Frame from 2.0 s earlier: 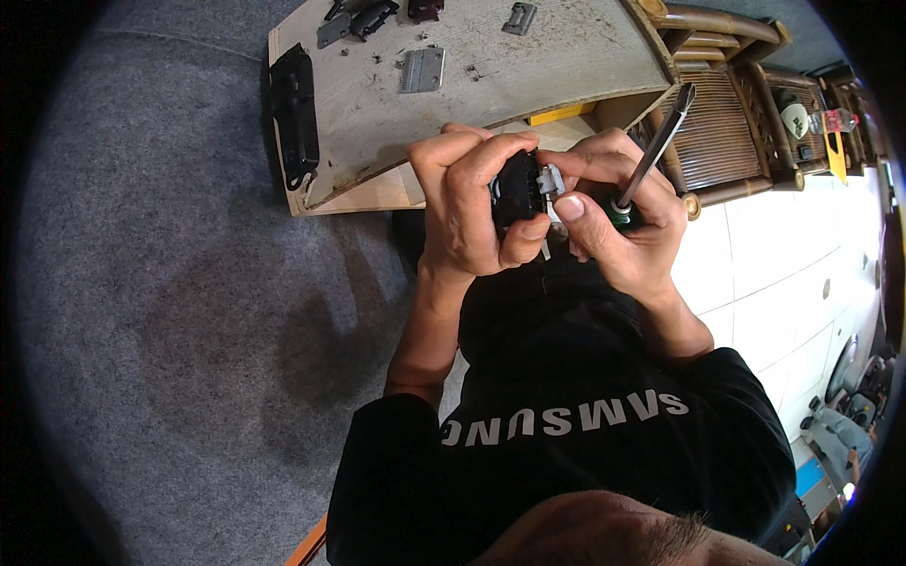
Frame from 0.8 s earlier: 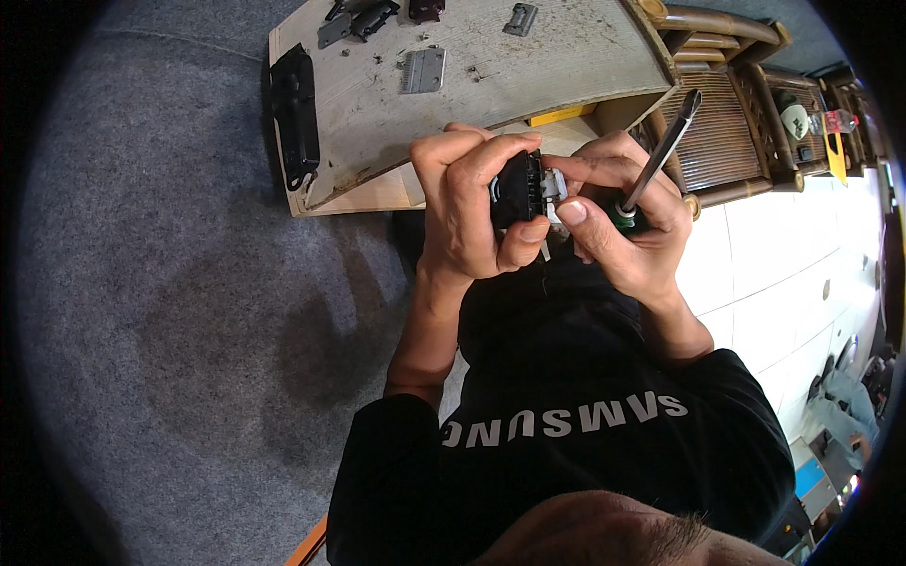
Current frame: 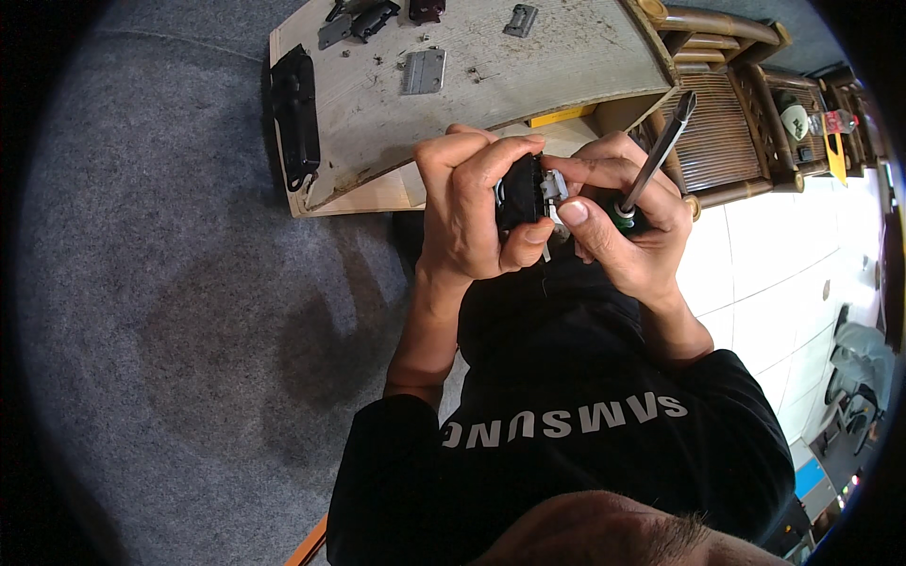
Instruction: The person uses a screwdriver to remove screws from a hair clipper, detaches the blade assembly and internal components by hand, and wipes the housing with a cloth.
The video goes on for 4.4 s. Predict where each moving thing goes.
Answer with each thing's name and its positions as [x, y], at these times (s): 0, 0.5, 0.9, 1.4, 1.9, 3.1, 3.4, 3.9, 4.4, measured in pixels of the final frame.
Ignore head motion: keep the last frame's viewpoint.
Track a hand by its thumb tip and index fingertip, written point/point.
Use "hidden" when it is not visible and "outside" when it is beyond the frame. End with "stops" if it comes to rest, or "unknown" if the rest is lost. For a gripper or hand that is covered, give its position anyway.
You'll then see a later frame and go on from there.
black hair clipper body: [521, 192] [522, 191] [516, 186] [519, 187] [518, 184] [514, 227] stops
green-handled screwdriver: [646, 174] [646, 175] [650, 169] [646, 168] [646, 171] [629, 147] stops
left hand: [561, 245]/[520, 136] [564, 231]/[533, 139] [562, 227]/[525, 132] [563, 227]/[529, 136] [556, 216]/[533, 135] [505, 148]/[545, 150] [516, 149]/[551, 153] [524, 152]/[551, 156] [524, 160]/[551, 158]
right hand: [558, 213]/[556, 166] [560, 212]/[561, 162] [564, 210]/[562, 162] [557, 213]/[557, 168] [555, 217]/[558, 166] [560, 189]/[560, 157] [564, 187]/[562, 153] [572, 186]/[568, 157] [576, 195]/[570, 164]

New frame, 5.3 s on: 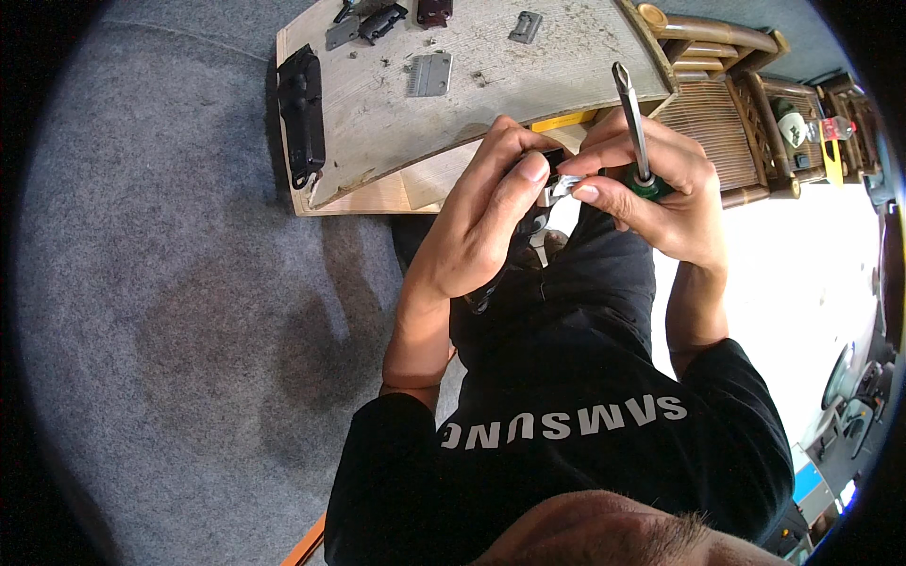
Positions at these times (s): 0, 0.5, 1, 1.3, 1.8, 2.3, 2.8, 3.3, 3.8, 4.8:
black hair clipper body: [525, 225] [528, 226] [536, 222] [547, 166] [546, 173] [538, 181] [535, 182] [541, 188] [535, 189] [526, 184]
green-handled screwdriver: [638, 149] [639, 148] [635, 148] [633, 160] [628, 155] [647, 153] [648, 156] [654, 164] [641, 180] [639, 133]
left hand: [534, 163]/[555, 164] [538, 164]/[561, 164] [538, 171]/[559, 163] [538, 175]/[557, 167] [554, 192]/[555, 164] [590, 216]/[544, 128] [591, 246]/[530, 126] [596, 261]/[527, 131] [595, 260]/[524, 135] [587, 248]/[511, 125]
right hand: [582, 200]/[574, 172] [583, 198]/[579, 170] [582, 198]/[576, 173] [584, 205]/[578, 179] [577, 206]/[575, 182] [570, 197]/[566, 161] [566, 196]/[568, 150] [568, 207]/[573, 159] [566, 201]/[578, 152] [575, 196]/[568, 161]

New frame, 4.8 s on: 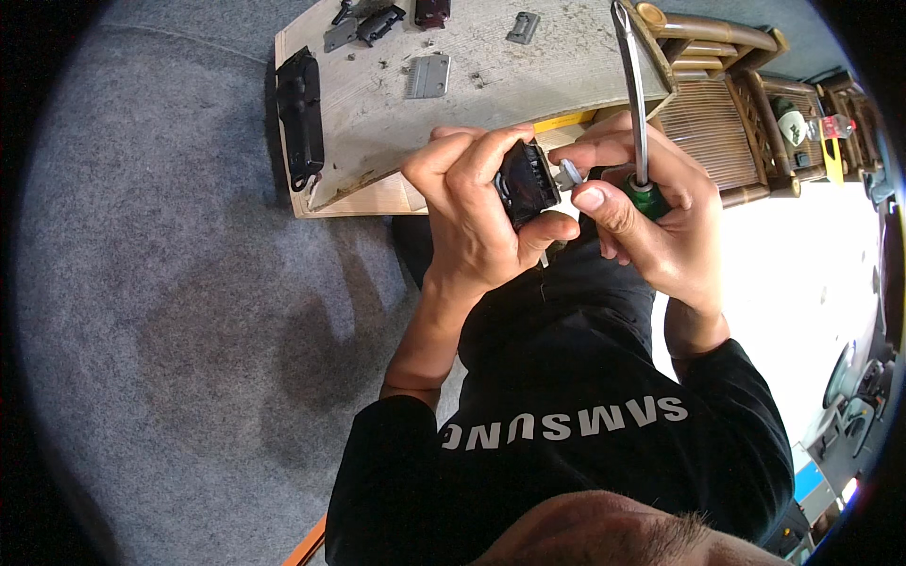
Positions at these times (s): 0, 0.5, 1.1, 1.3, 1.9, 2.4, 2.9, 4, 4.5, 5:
left hand: [587, 250]/[510, 126] [593, 256]/[526, 132] [592, 250]/[528, 128] [589, 248]/[527, 123] [558, 216]/[531, 127] [544, 204]/[530, 129] [583, 228]/[526, 121] [578, 242]/[518, 120] [581, 241]/[517, 117] [588, 244]/[530, 125]

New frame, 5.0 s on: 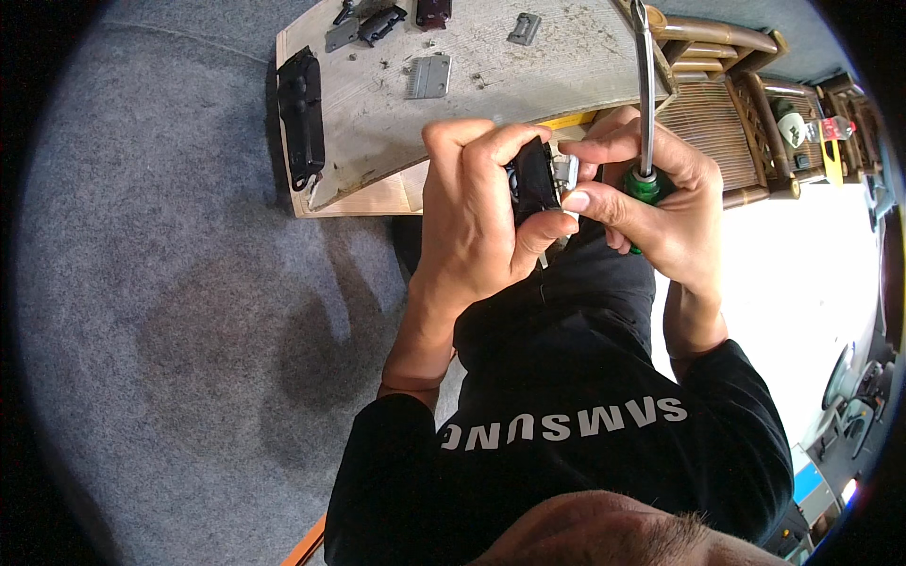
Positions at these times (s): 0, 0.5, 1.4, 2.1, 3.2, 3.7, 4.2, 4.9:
black hair clipper body: [532, 181] [533, 184] [544, 191] [526, 245] [534, 290] [495, 250] [511, 245] [524, 248]
green-handled screwdriver: [647, 136] [647, 140] [633, 137] [613, 147] [596, 225] [573, 211] [605, 206] [586, 232]
small gray blade guide with spring: [568, 171] [565, 174] [571, 179] [548, 182] [558, 241] [539, 232] [560, 217] [542, 232]
left hand: [589, 245]/[531, 126] [588, 247]/[528, 125] [592, 261]/[542, 135] [465, 161]/[547, 171] [551, 281]/[551, 271] [531, 239]/[502, 218] [546, 247]/[509, 218] [563, 256]/[518, 217]
right hand: [570, 204]/[572, 159] [571, 199]/[572, 157] [577, 210]/[577, 167] [552, 193]/[558, 181] [568, 254]/[573, 248] [548, 242]/[553, 235] [568, 230]/[570, 217] [560, 243]/[560, 232]

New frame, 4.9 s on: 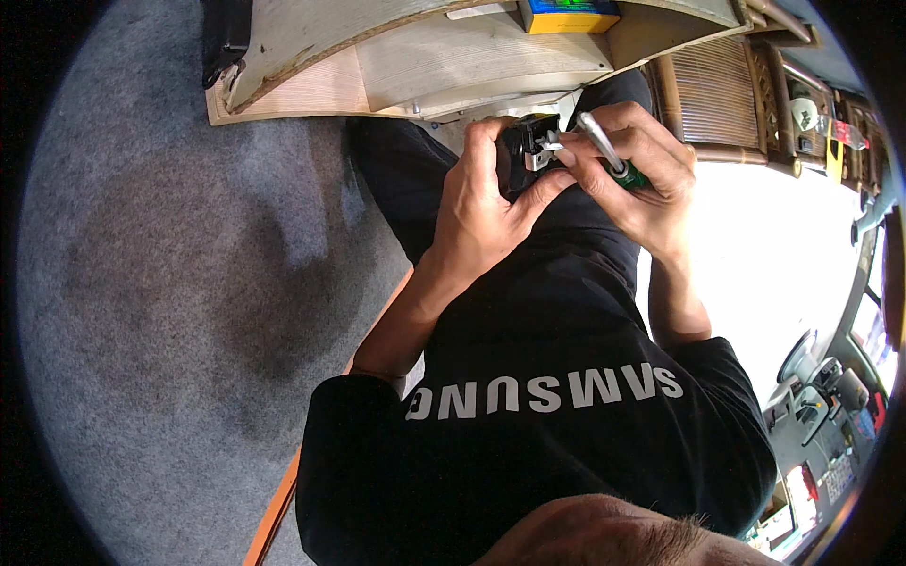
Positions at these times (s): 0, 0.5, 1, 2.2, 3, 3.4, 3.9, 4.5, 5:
black hair clipper body: [521, 161] [524, 163] [525, 163] [535, 147] [533, 146] [533, 152] [532, 164] [535, 159] [526, 153]
green-handled screwdriver: [610, 154] [619, 157] [619, 149] [641, 143] [632, 144] [625, 143] [626, 157] [641, 162] [632, 143]
small gray blade guide with spring: [551, 144] [555, 151] [556, 148] [564, 143] [565, 143] [560, 150] [562, 163] [572, 160] [564, 152]
left hand: [570, 179]/[517, 120] [574, 184]/[521, 125] [571, 182]/[523, 120] [561, 184]/[531, 131] [562, 183]/[521, 133] [564, 190]/[525, 130] [564, 211]/[536, 142] [564, 202]/[522, 143] [557, 192]/[519, 132]
right hand: [572, 162]/[576, 148] [571, 166]/[576, 146] [573, 166]/[574, 140] [560, 169]/[571, 133] [558, 168]/[573, 132] [558, 171]/[568, 136] [553, 178]/[565, 140] stops

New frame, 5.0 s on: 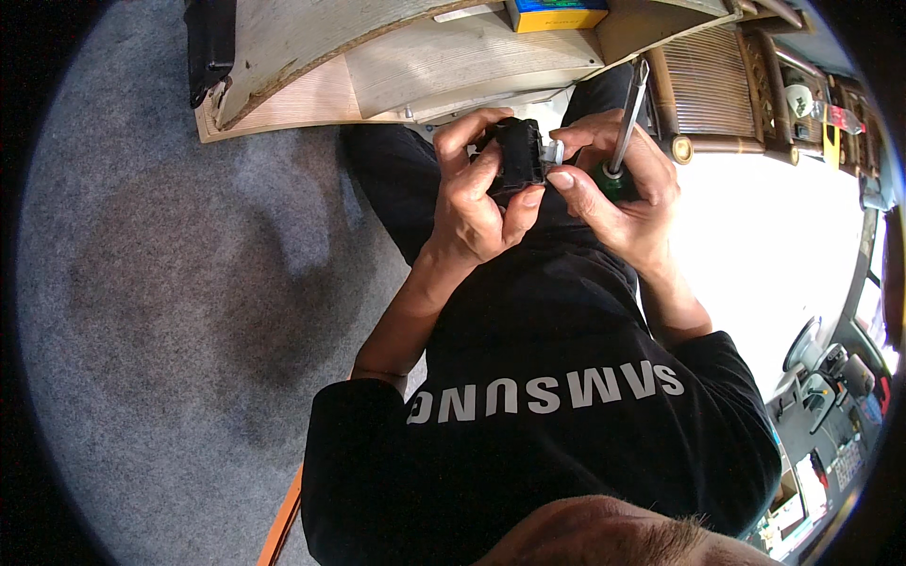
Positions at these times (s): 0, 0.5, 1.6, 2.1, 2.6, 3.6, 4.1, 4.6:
black hair clipper body: [515, 156] [511, 154] [523, 153] [531, 158] [528, 151] [531, 151] [533, 153] [542, 155]
green-handled screwdriver: [623, 140] [613, 137] [637, 131] [638, 130] [648, 133] stops
small gray blade guide with spring: [553, 153] [548, 153] [564, 153] [568, 154] [570, 156] stops
left hand: [548, 194]/[507, 135] [545, 189]/[499, 147] [558, 199]/[516, 138] [562, 210]/[535, 138] [560, 206]/[523, 131] [565, 201]/[531, 129] [568, 201]/[534, 130] [562, 199]/[529, 137]
right hand: [550, 181]/[564, 143] [544, 180]/[547, 139] [561, 178]/[566, 142] [565, 179]/[567, 144] stops

